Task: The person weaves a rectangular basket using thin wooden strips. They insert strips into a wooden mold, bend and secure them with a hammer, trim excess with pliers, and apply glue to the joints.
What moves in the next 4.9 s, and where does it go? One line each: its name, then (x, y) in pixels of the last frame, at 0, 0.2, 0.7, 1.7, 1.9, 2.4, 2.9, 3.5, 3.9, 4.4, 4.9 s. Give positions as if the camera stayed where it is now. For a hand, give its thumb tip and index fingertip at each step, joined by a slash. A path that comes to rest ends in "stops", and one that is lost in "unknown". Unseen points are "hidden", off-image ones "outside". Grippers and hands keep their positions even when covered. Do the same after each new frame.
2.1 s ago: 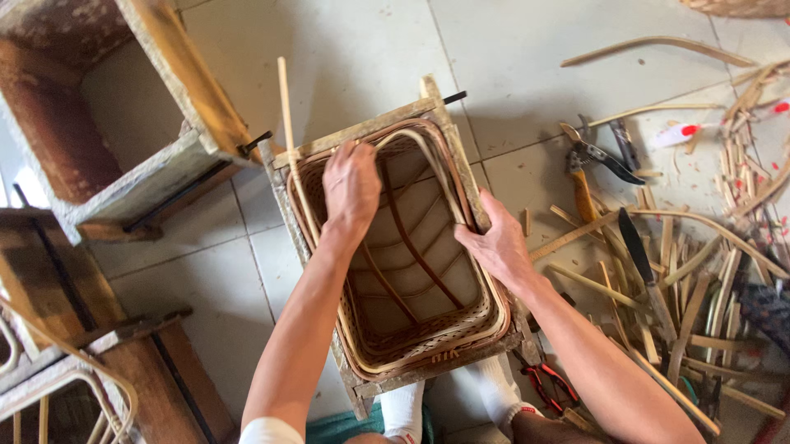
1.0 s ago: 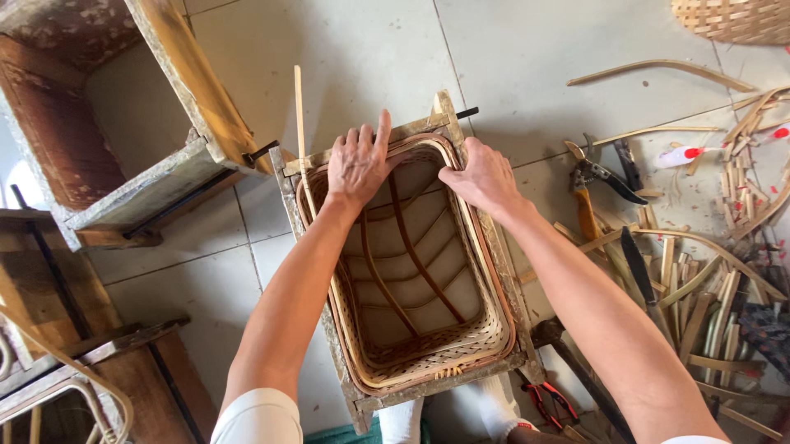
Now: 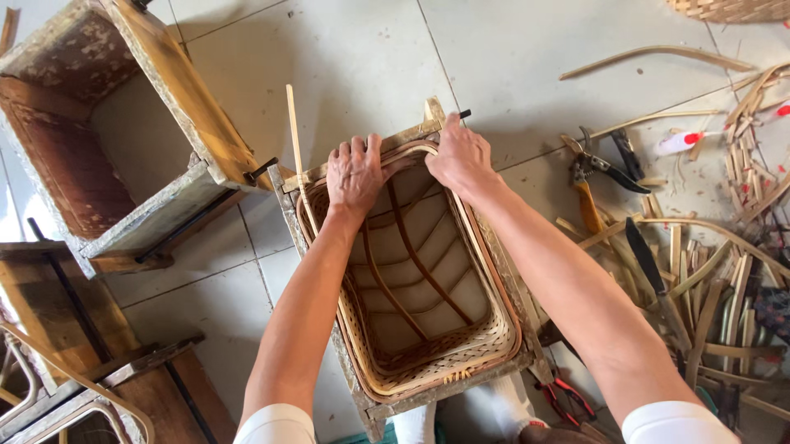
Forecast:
long pale rattan rim strip: (451, 366) (448, 370) (440, 367) (441, 374) (442, 368) (443, 365) (445, 362) (444, 352) (427, 347) (435, 353) (441, 350)
wooden mold holding a woven basket: (411, 265) (412, 268) (404, 263) (404, 270) (401, 261) (404, 260) (399, 257) (402, 250) (390, 249) stops
dark-handled hammer: hidden hidden hidden (624, 376) (575, 410) (534, 405) (591, 373) (575, 370) (563, 384) (570, 395) (592, 363)
left hand: (404, 162)/(374, 144) (404, 165)/(375, 147) (403, 164)/(376, 141) (431, 405)/(423, 356) (434, 400)/(421, 354) (439, 397)/(423, 364) (436, 396)/(425, 366) (431, 389)/(425, 363) (319, 257)/(271, 235) (327, 243)/(286, 216) (311, 185)/(284, 150)
right hand: (438, 160)/(455, 121) (439, 159)/(453, 144) (455, 246)/(501, 189) (610, 372)/(614, 356) (573, 421)/(561, 386) (537, 405)/(523, 367) (576, 364)/(574, 347) (572, 370)/(574, 366) (565, 377)/(557, 350) (562, 389)/(546, 338) (591, 357)/(605, 336)

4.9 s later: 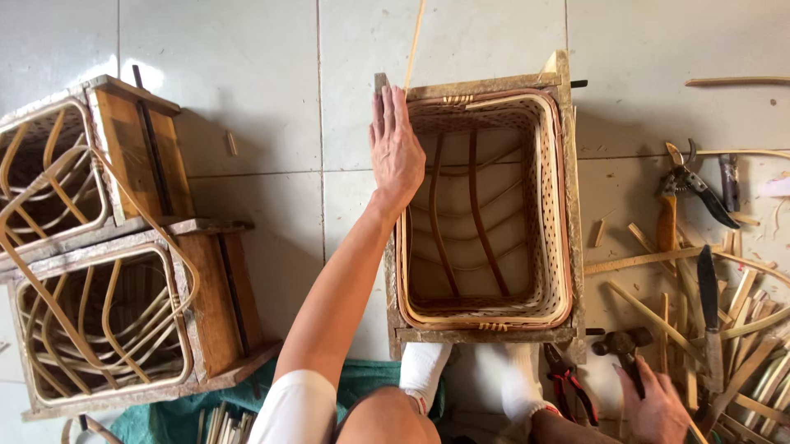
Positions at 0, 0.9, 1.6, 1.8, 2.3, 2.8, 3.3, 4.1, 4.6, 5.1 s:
left hand: (406, 127)/(394, 85) (405, 133)/(395, 98) (407, 135)/(392, 102) (409, 136)/(385, 104) (418, 127)/(357, 97) (403, 125)/(377, 108) (401, 130)/(365, 99) stops
right hand: (620, 373)/(641, 357) (434, 351)/(433, 317) (433, 70)/(405, 53) (432, 95)/(445, 98) (447, 115)/(448, 112) (448, 112)/(448, 112) (413, 107)/(403, 93) (421, 315)/(420, 309) (412, 313)/(425, 313) (505, 113)/(502, 100)

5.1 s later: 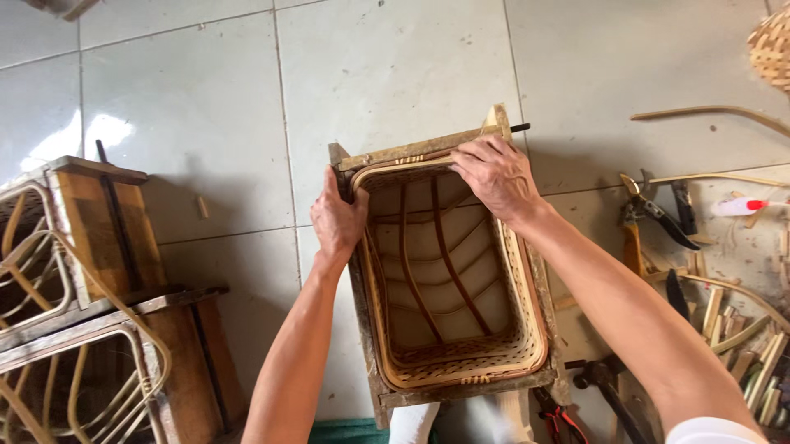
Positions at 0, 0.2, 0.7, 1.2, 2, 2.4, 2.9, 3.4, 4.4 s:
pruning shears with orange and black handles: (639, 211) (639, 211) (639, 211) (639, 211) (708, 214) (511, 240) (451, 232) (444, 215) (440, 206)
left hand: (360, 187)/(325, 161) (358, 190)/(323, 163) (389, 178)/(411, 159) (404, 173)/(418, 160) (408, 170)/(425, 155) (406, 170)/(419, 155) (412, 172)/(423, 155) (407, 172)/(424, 156) (408, 169)/(420, 150)
right hand: (456, 165)/(452, 154) (456, 162)/(455, 157) (449, 164)/(449, 159) (597, 214)/(643, 185) (691, 239)/(667, 230) (499, 283)/(492, 243) (443, 264)/(446, 249) (435, 242)/(441, 209) (430, 226)/(438, 228)

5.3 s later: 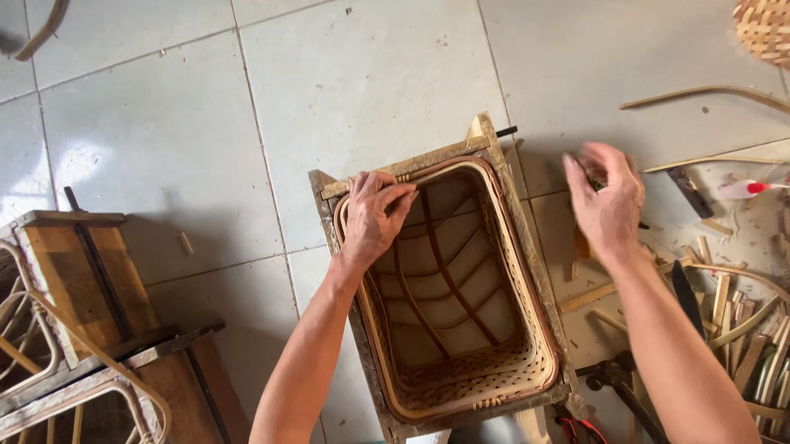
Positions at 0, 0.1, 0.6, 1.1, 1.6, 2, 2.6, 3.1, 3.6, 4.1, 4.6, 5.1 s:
long pale rattan rim strip: (481, 397) (484, 392) (479, 390) (481, 385) (478, 384) (475, 396) (475, 388) (467, 387) (472, 380) (476, 372) (478, 376) (474, 380)
wooden mold holding a woven basket: (444, 282) (444, 282) (444, 282) (444, 282) (444, 282) (444, 282) (444, 282) (426, 270) (432, 274) (441, 270) (431, 272) (428, 267)
dark-handled hammer: (632, 407) (632, 407) (632, 407) (632, 407) (632, 407) (632, 407) (632, 407) (632, 407) (632, 407) outside outside outside
left hand: (413, 194)/(412, 185) (411, 196)/(411, 185) (404, 199)/(400, 193) (402, 205)/(400, 195) (400, 205)/(401, 192) (403, 205)/(399, 202) (408, 204)/(403, 196) (403, 197)/(399, 199) (407, 199)/(400, 197) stops
right hand: (580, 155)/(587, 148) (491, 201)/(482, 194) (411, 179)/(412, 190) (417, 178)/(422, 186) (414, 178)/(417, 185) (426, 206)/(429, 203) (469, 177)/(485, 168) (547, 385)/(502, 356) (609, 396)/(616, 363) (621, 406)/(639, 392) (657, 434)/(661, 418) (549, 440)/(535, 400)

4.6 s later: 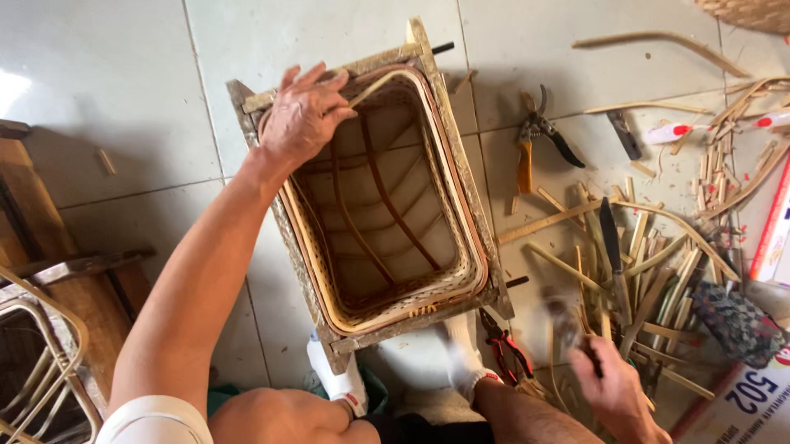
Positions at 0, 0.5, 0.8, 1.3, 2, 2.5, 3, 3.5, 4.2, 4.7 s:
dark-handled hammer: (592, 359) (451, 326) (457, 330) (561, 325) (556, 312) (564, 302) (534, 296) (384, 359) (315, 350) (267, 322)
right hand: (576, 354)/(581, 342) (478, 360)/(469, 324) (487, 361)/(478, 321) (560, 338)/(563, 328) (549, 324)/(547, 305) (556, 303)/(550, 307) (546, 303)/(549, 287) (440, 364)/(428, 332) (382, 365)/(375, 334) (395, 333)/(401, 321)

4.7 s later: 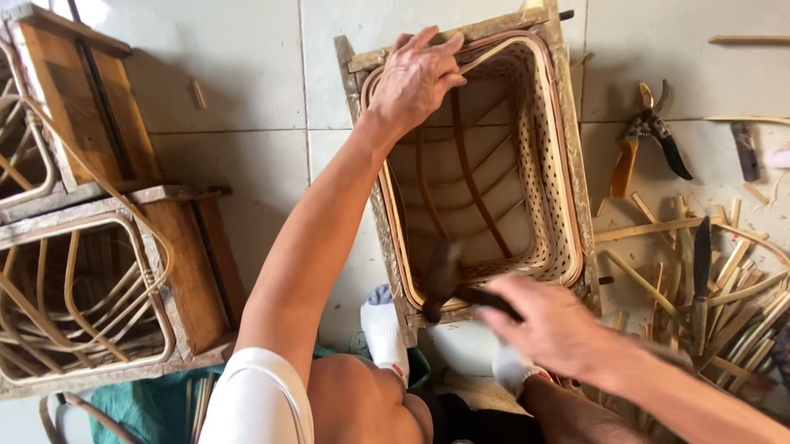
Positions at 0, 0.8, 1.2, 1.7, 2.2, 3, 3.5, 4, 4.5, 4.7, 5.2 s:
long pale rattan rim strip: (499, 289) (509, 289) (491, 293) (496, 294) (497, 300) (508, 279) (505, 277) (506, 277) (508, 287) (518, 291) (503, 300)
wooden mold holding a woven basket: (470, 173) (475, 173) (471, 172) (467, 182) (471, 193) (474, 164) (474, 176) (474, 176) (475, 182) (484, 185) (483, 188)
dark-handled hammer: (512, 307) (521, 319) (553, 285) (707, 268) (693, 287) (560, 352) (630, 322) (649, 339) (637, 339) stops
left hand: (459, 83)/(452, 83) (459, 81)/(450, 80) (464, 82)/(454, 85) (457, 85)/(457, 83) (458, 76)/(456, 77) (444, 71)/(447, 59) (453, 71)/(450, 65) (438, 74)/(436, 72) (443, 78)/(444, 74) (452, 82)/(454, 81) (459, 79)/(459, 76)
right hand: (479, 318)/(481, 306) (477, 300)/(466, 296) (512, 294)/(501, 262) (609, 261)/(610, 255) (596, 275)/(601, 269) (530, 362)/(521, 330) (601, 322)/(605, 308) (629, 328)/(646, 315) unknown

